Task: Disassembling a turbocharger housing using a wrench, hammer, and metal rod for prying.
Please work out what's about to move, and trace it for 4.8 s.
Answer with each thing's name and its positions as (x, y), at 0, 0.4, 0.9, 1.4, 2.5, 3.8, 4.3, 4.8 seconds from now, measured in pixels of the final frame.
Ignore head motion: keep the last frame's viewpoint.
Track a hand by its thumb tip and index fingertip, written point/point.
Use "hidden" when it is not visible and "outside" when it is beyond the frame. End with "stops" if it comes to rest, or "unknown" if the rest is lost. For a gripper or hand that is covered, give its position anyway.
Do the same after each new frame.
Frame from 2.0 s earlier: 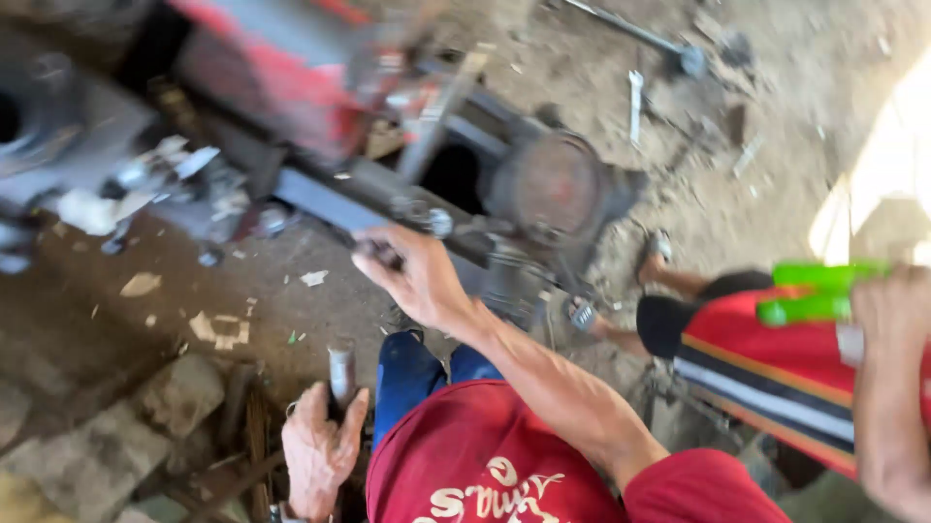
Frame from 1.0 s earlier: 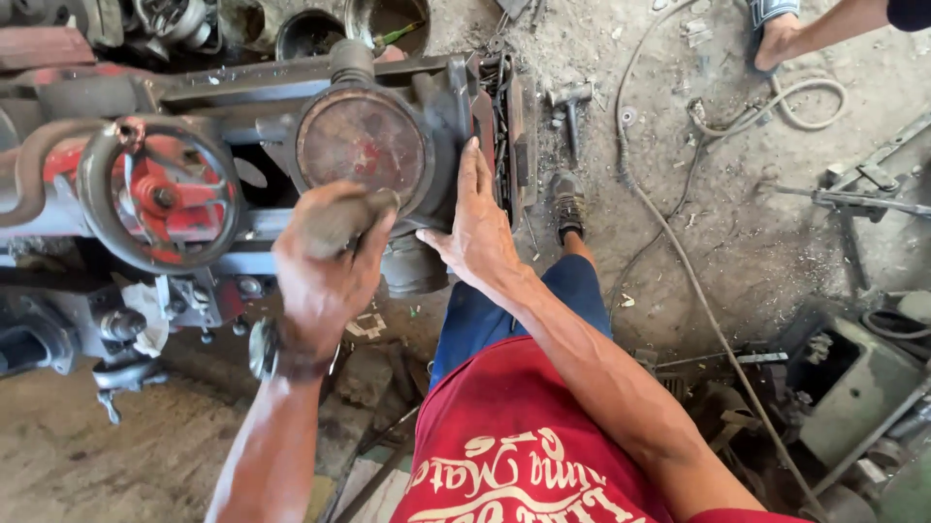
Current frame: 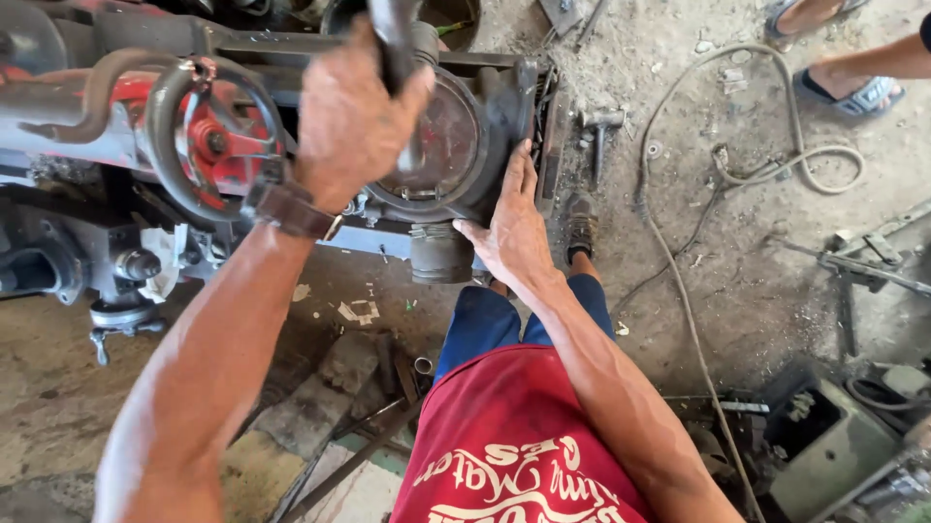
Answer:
steel rod: (397, 65) (409, 94) (353, 44) (455, 222) (437, 137) (393, 153) (377, 186) (324, 99)
left hand: (423, 74)/(392, 61) (430, 97)/(404, 96) (397, 73)/(373, 63) (450, 221)/(471, 205) (421, 155)/(453, 123) (390, 206)/(368, 210) (407, 219)/(364, 209) (379, 202)/(364, 200)
right hand: (456, 223)/(525, 142) (453, 225)/(525, 142) (453, 226)/(525, 145) (464, 233)/(518, 148) (462, 230)/(523, 141) (354, 226)/(352, 192) (352, 257)/(350, 234) (292, 107)/(326, 117)

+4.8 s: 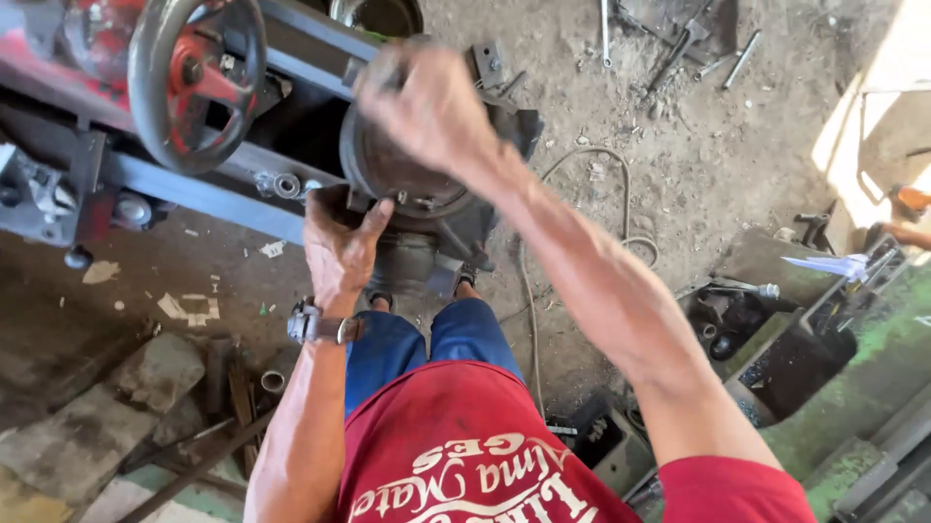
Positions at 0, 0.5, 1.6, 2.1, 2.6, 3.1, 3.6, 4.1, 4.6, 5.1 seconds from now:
steel rod: (390, 80) (440, 117) (479, 102) (476, 201) (471, 199) (470, 199) (472, 200) (474, 198) (475, 194) (482, 194)
left hand: (392, 198)/(355, 189) (388, 203)/(350, 198) (380, 207)/(348, 195) (408, 206)/(408, 192) (405, 203)/(406, 183) (411, 200)/(408, 190) (405, 199)/(401, 189) (404, 200)/(396, 194) (401, 185)/(395, 180) (412, 187)/(395, 187)
right hand: (359, 76)/(376, 97) (395, 22)/(402, 44) (510, 3)/(505, 24) (459, 222)/(457, 208) (449, 206)/(452, 204) (450, 209)/(453, 205) (447, 209)/(450, 206) (447, 207)/(454, 209) (437, 202)/(447, 204) (439, 205)/(453, 199)

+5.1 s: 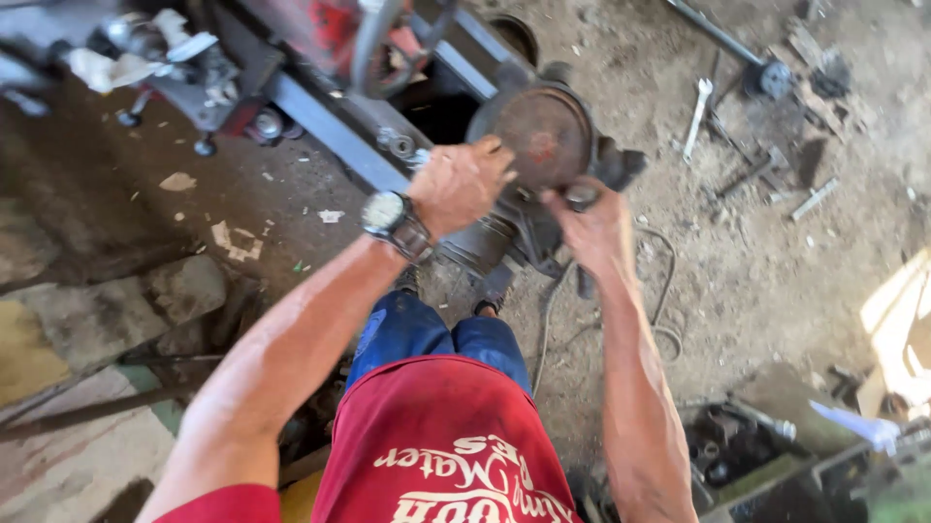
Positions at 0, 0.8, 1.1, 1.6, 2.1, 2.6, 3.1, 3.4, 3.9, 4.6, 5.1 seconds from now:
steel rod: (580, 198) (325, 270) (368, 258) (628, 271) (651, 194) (671, 126) (674, 156) (675, 163) (676, 171) stops
cast metal turbocharger housing: (535, 160) (535, 160) (535, 160) (535, 160) (537, 164) (537, 167) (518, 167) (531, 180) (501, 233) (498, 208) (569, 148)
left hand: (520, 174)/(504, 170) (345, 276)/(336, 289) (365, 295)/(360, 296) (450, 256)/(446, 249) (472, 241)/(445, 240) (493, 246)/(449, 233) (484, 243)/(462, 233) (461, 258)/(459, 236) (445, 294)/(430, 287) (507, 296)/(497, 213) (577, 208)/(528, 118)
right hand: (542, 194)/(551, 195) (415, 274)/(422, 266) (405, 290)/(407, 284) (633, 259)/(620, 274) (665, 180)/(669, 185) (665, 125)/(614, 137) (635, 83)/(624, 117) (626, 69)/(626, 91) (556, 111)/(554, 126) (541, 95)/(537, 115) (626, 199)/(634, 166)

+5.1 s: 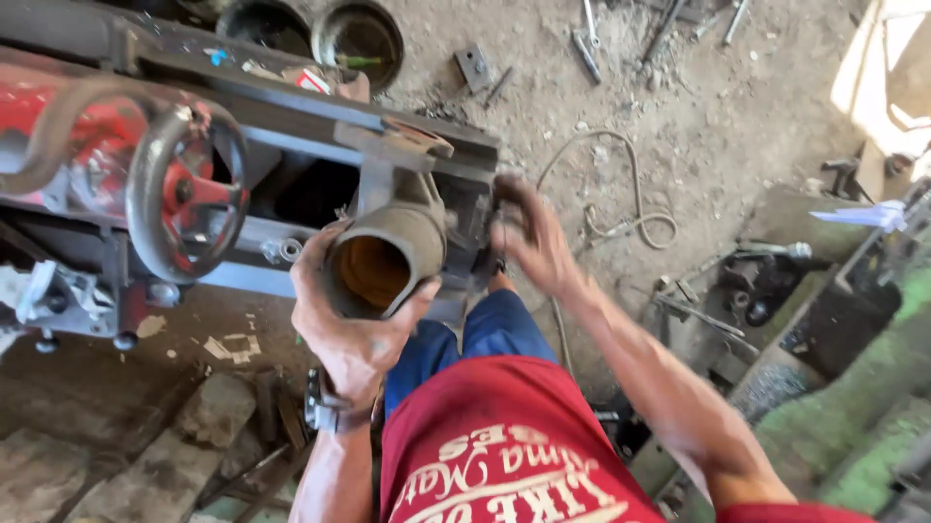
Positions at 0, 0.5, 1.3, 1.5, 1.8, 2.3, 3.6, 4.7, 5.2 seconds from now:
cast metal turbocharger housing: (400, 225) (402, 220) (397, 223) (399, 218) (408, 225) (418, 213) (742, 91) outside outside
right hand: (488, 232)/(489, 175) (479, 256)/(482, 225) (491, 247)/(483, 239) (472, 277)/(483, 218) (499, 248)/(506, 214) (489, 248)/(490, 217) (876, 111)/(824, 107) outside outside

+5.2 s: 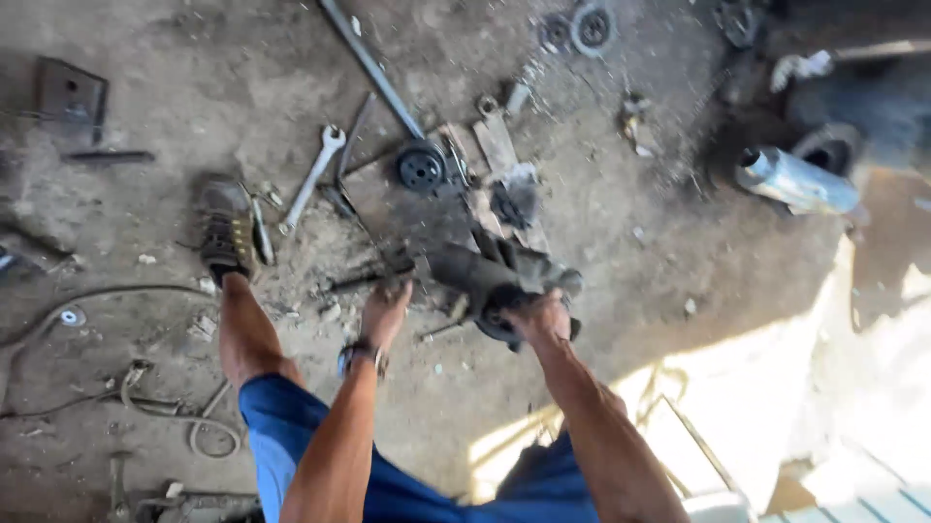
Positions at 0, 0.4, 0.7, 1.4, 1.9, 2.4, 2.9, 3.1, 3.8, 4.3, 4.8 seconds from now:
cast metal turbocharger housing: (502, 286) (526, 232) (538, 198) (544, 192) stops
black round pulley: (420, 167) (420, 167) (420, 167) (432, 173) (558, 238) (547, 235) (549, 236) (550, 236) (551, 235) stops
left hand: (412, 279)/(406, 292) (375, 297)/(362, 300) (425, 212)/(402, 167) (452, 194)/(425, 146) (554, 261)/(579, 217) (546, 263)/(570, 216) (542, 260)/(576, 218) (542, 260)/(578, 220) (541, 258)/(582, 224) (544, 258)/(586, 227) (546, 259)/(589, 230)
right hand: (502, 307)/(548, 298) (537, 267)/(551, 277) (544, 226)/(556, 245) (554, 287)/(555, 294) (541, 305)/(537, 300) (541, 308)/(539, 301) (534, 308)/(534, 304) (529, 309)/(531, 306) (521, 306)/(525, 304) (504, 300)/(515, 292) (509, 297)/(514, 293)

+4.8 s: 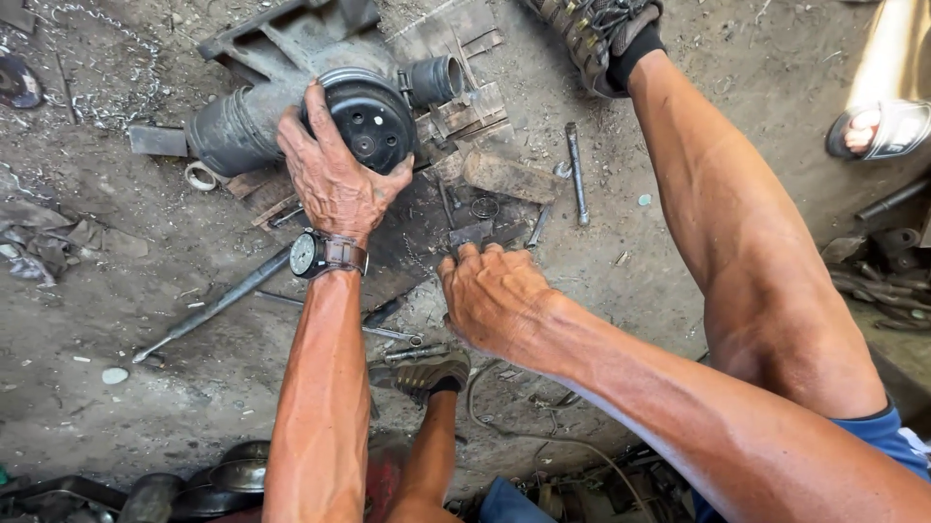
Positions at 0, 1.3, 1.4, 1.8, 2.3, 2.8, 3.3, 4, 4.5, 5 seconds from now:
left hand: (409, 157)/(313, 83) (410, 159)/(322, 76) (411, 157)/(323, 74) (412, 154)/(324, 71) (409, 154)/(318, 75) (424, 151)/(320, 75) (424, 155)/(317, 76) (393, 179)/(319, 95) (388, 185)/(321, 105) (390, 189)/(327, 94)
right hand: (449, 313)/(456, 268) (463, 296)/(466, 278) (464, 295)/(464, 276) (455, 296)/(449, 261) (456, 298)/(447, 270) (456, 291)/(456, 276) (449, 299)/(449, 279) (441, 325)/(453, 299) (443, 339)/(437, 283) (458, 325)/(442, 286)

